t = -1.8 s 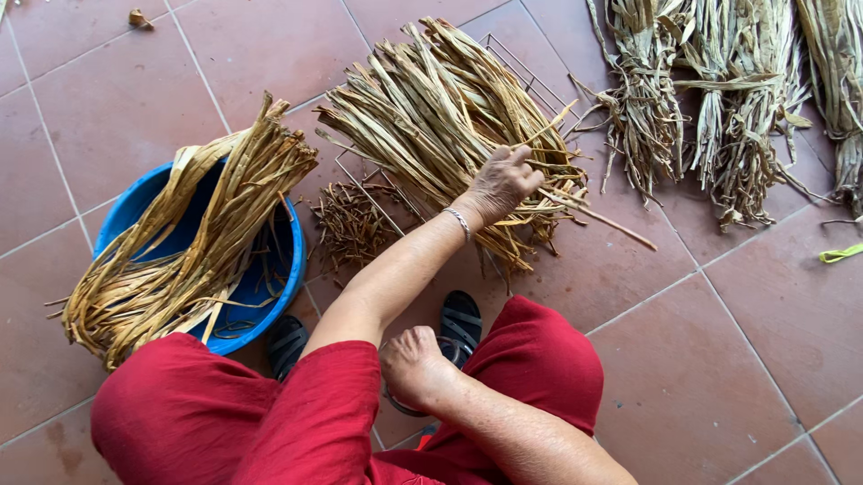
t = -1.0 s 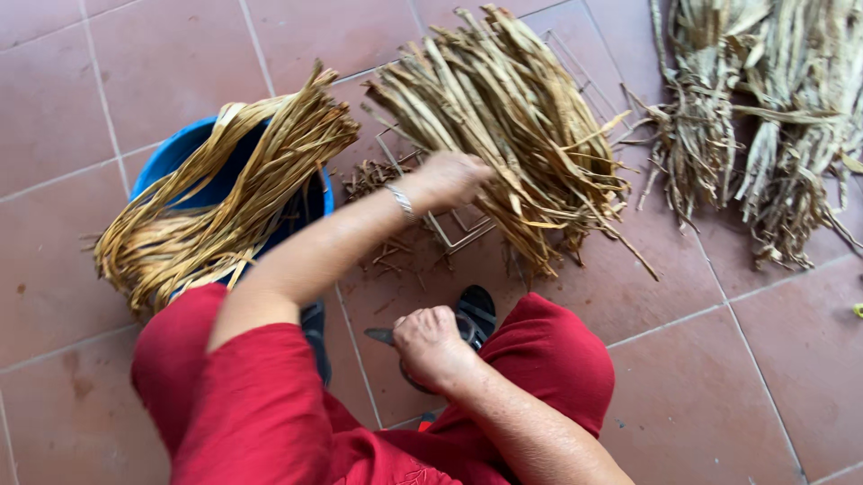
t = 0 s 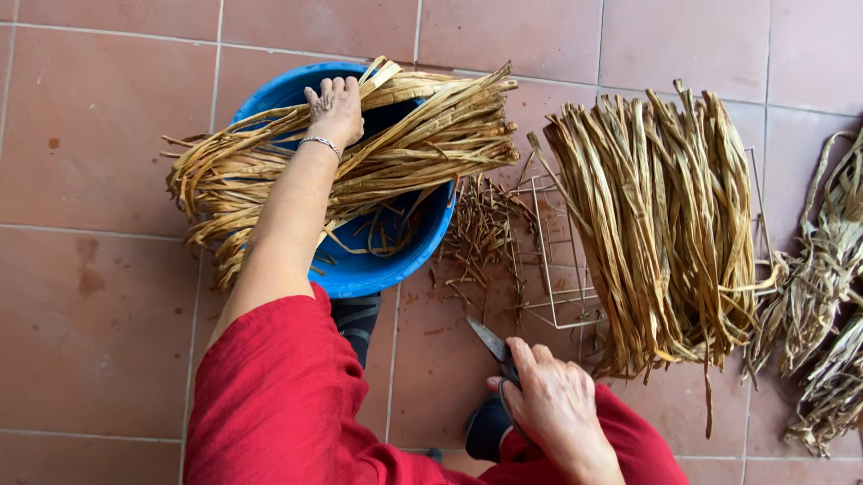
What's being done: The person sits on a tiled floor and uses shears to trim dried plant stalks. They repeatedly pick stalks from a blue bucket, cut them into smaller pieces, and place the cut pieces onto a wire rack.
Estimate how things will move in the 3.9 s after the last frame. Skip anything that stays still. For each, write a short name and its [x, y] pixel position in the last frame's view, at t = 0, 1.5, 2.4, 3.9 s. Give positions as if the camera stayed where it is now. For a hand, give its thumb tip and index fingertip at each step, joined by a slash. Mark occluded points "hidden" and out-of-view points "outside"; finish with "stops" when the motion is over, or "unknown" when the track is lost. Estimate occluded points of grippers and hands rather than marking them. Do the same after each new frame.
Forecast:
dark metal shears: [510, 366] [494, 383] [480, 395] [434, 403]
small bunch of dried stalks: [330, 102] [374, 170] [346, 234] [314, 384]
left hand: [364, 122]/[353, 79] [418, 178]/[389, 154] [369, 213]/[374, 206] [360, 357]/[367, 320]
right hand: [495, 380]/[513, 342] [473, 398]/[492, 357] [453, 374]/[469, 336] [408, 407]/[402, 349]

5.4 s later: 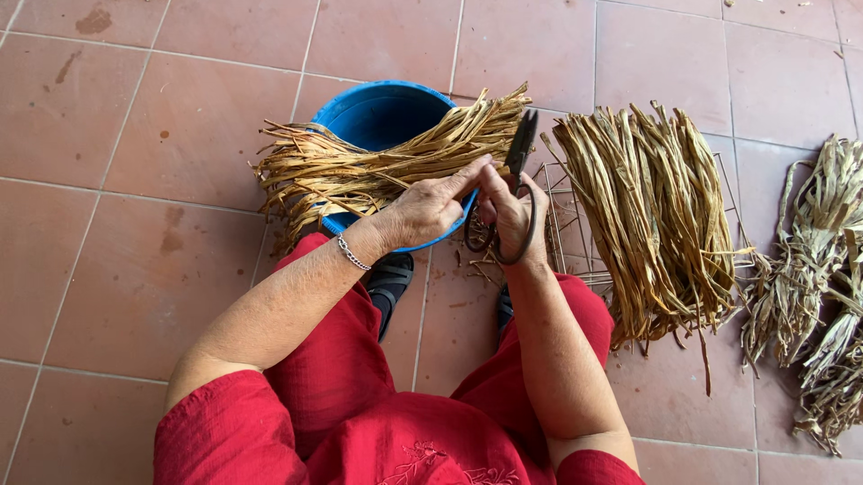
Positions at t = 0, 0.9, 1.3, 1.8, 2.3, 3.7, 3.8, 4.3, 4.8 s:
dark metal shears: [510, 186] [475, 227] [452, 307] [453, 293] [488, 201] [568, 195] [573, 196] [511, 305] [479, 340]
small bunch of dried stalks: [452, 195] [382, 153] [354, 155] [367, 151] [412, 147] [450, 187] [453, 176] [473, 144] [684, 91]
left hand: [455, 199]/[487, 148] [373, 101]/[375, 106] [326, 81]/[341, 88] [377, 97]/[382, 100] [442, 149]/[436, 147] [464, 182]/[466, 185] [462, 182]/[464, 174] [486, 145]/[491, 152] [745, 64]/[734, 80]
right hand: [490, 170]/[486, 172] [451, 238]/[452, 239] [441, 309]/[450, 303] [430, 306]/[432, 269] [486, 191]/[471, 180] [597, 178]/[548, 179] [598, 179]/[549, 178] [481, 306]/[516, 300] [454, 363]/[478, 352]

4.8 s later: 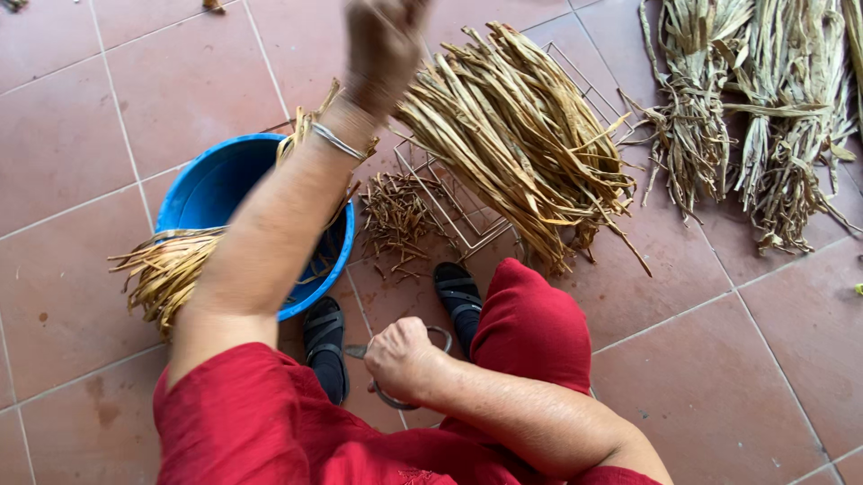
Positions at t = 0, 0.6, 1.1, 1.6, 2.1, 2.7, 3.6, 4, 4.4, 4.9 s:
dark metal shears: [391, 358] [429, 365] [411, 337] [387, 289] [388, 288] [349, 256] [342, 192] [334, 190] [314, 229] [310, 236]
small bunch of dried stalks: [394, 34] [555, 159] hidden hidden hidden hidden hidden hidden hidden hidden
small bunch of dried stalks: hidden hidden hidden [270, 185] [279, 165] [195, 154] [294, 234] [280, 230] [229, 216] [228, 223]
left hand: outside [542, 176]/[573, 150] [320, 124]/[329, 120] [296, 166]/[284, 159] [290, 156]/[282, 145] [212, 125]/[218, 122] [295, 228]/[314, 221] [286, 226]/[296, 212] [251, 206]/[248, 200] [251, 218]/[252, 209]
right hand: [373, 396]/[396, 370] [402, 395]/[412, 382] [395, 359]/[410, 332] [365, 307]/[389, 280] [366, 304]/[390, 279] [326, 268]/[353, 247] [308, 206]/[321, 181] [304, 202]/[312, 181] [290, 210]/[287, 217] [281, 224]/[293, 227]

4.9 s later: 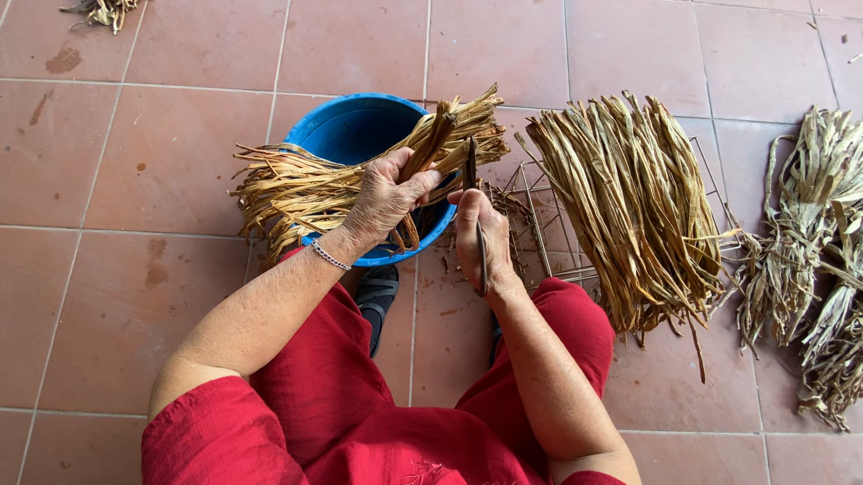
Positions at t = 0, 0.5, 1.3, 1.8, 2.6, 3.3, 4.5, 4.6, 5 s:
dark metal shears: [475, 213] [481, 212] [475, 216] [478, 216] [471, 218] [493, 208] [486, 221] stops
left hand: [436, 175]/[437, 168] [437, 182]/[438, 177] [435, 174]/[432, 167] [432, 175]/[431, 164] [438, 175]/[438, 184] [439, 179]/[439, 186] [438, 177]/[433, 171] stops
right hand: [471, 193]/[453, 198] [476, 190]/[459, 198] [468, 195]/[455, 197] [473, 193]/[455, 210] [471, 200]/[450, 211] [497, 190]/[467, 203] [482, 204]/[465, 223] [480, 204]/[465, 217] [479, 203]/[464, 211]

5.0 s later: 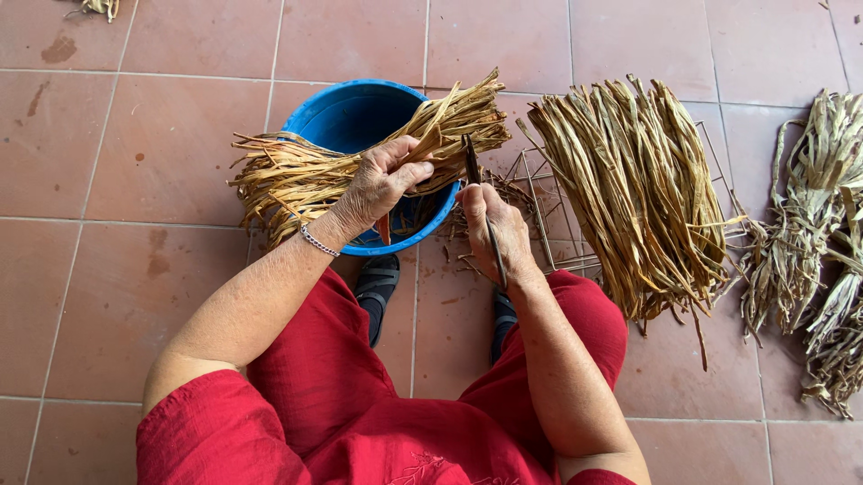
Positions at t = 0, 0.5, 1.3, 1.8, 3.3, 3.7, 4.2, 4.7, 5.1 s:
dark metal shears: [481, 206] [502, 194] [495, 169] [412, 257] [468, 224] [484, 225] [475, 225] [462, 218] [461, 211]
small bunch of dried stalks: [407, 162] [416, 166] [434, 178] [327, 151] [412, 176] [400, 163] [377, 159] [347, 163] [343, 168]
left hand: [428, 168]/[432, 162] [426, 175]/[443, 144] [428, 178]/[426, 185] [319, 96]/[329, 109] [442, 181]/[430, 174] [428, 160]/[428, 163] [388, 151]/[402, 130] [340, 155]/[362, 149] [336, 160]/[357, 158]
right hand: [476, 189]/[461, 197] [474, 175]/[470, 174] [469, 160]/[471, 154] [390, 250]/[392, 239] [454, 214]/[451, 209] [476, 207]/[458, 216] [489, 198]/[451, 207] [484, 190]/[436, 194] [487, 178]/[438, 198]

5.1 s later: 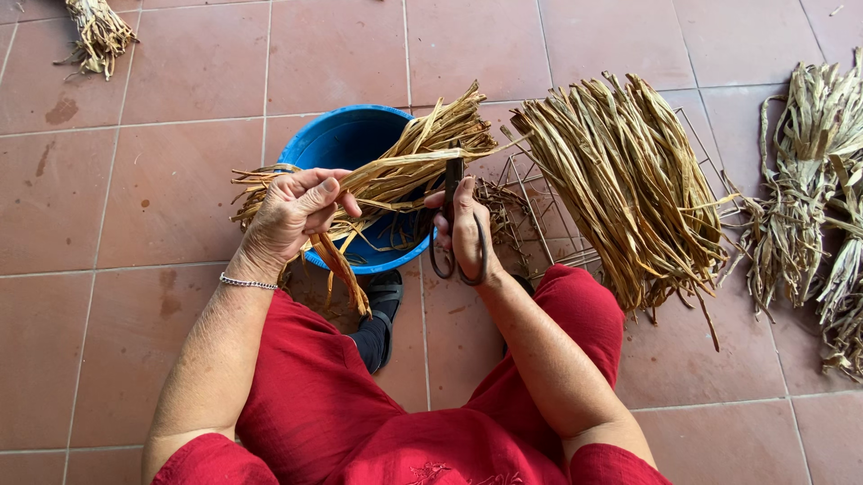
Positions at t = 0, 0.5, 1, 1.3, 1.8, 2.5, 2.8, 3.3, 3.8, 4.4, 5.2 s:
dark metal shears: [454, 216] [471, 207] [488, 210] [455, 290] [468, 340] [543, 369] [530, 354] [526, 318] [517, 299] [513, 298] [490, 264]
small bunch of dried stalks: [337, 186] [329, 178] [316, 172] [303, 176] [477, 29] [657, 206] hidden hidden hidden hidden hidden
small bunch of dried stalks: hidden hidden hidden hidden hidden hidden hidden hidden hidden [400, 156] [402, 174]
left hand: [330, 179]/[349, 176] [313, 172]/[332, 168] [309, 170]/[325, 167] [302, 157]/[325, 155] outside/[495, 2] [662, 216]/[669, 213] [639, 207]/[657, 199] [423, 175]/[432, 172] [433, 197]/[429, 197] [419, 159]/[416, 147] [413, 176]/[410, 174]
right hand: [475, 181]/[431, 205] [488, 179]/[446, 187] [506, 183]/[463, 205] [423, 268]/[441, 267] [445, 360]/[473, 342] [517, 362]/[525, 354] [527, 358]/[533, 349] [506, 332]/[517, 300] [497, 312]/[510, 286] [492, 309]/[509, 287] [470, 276]/[492, 255]

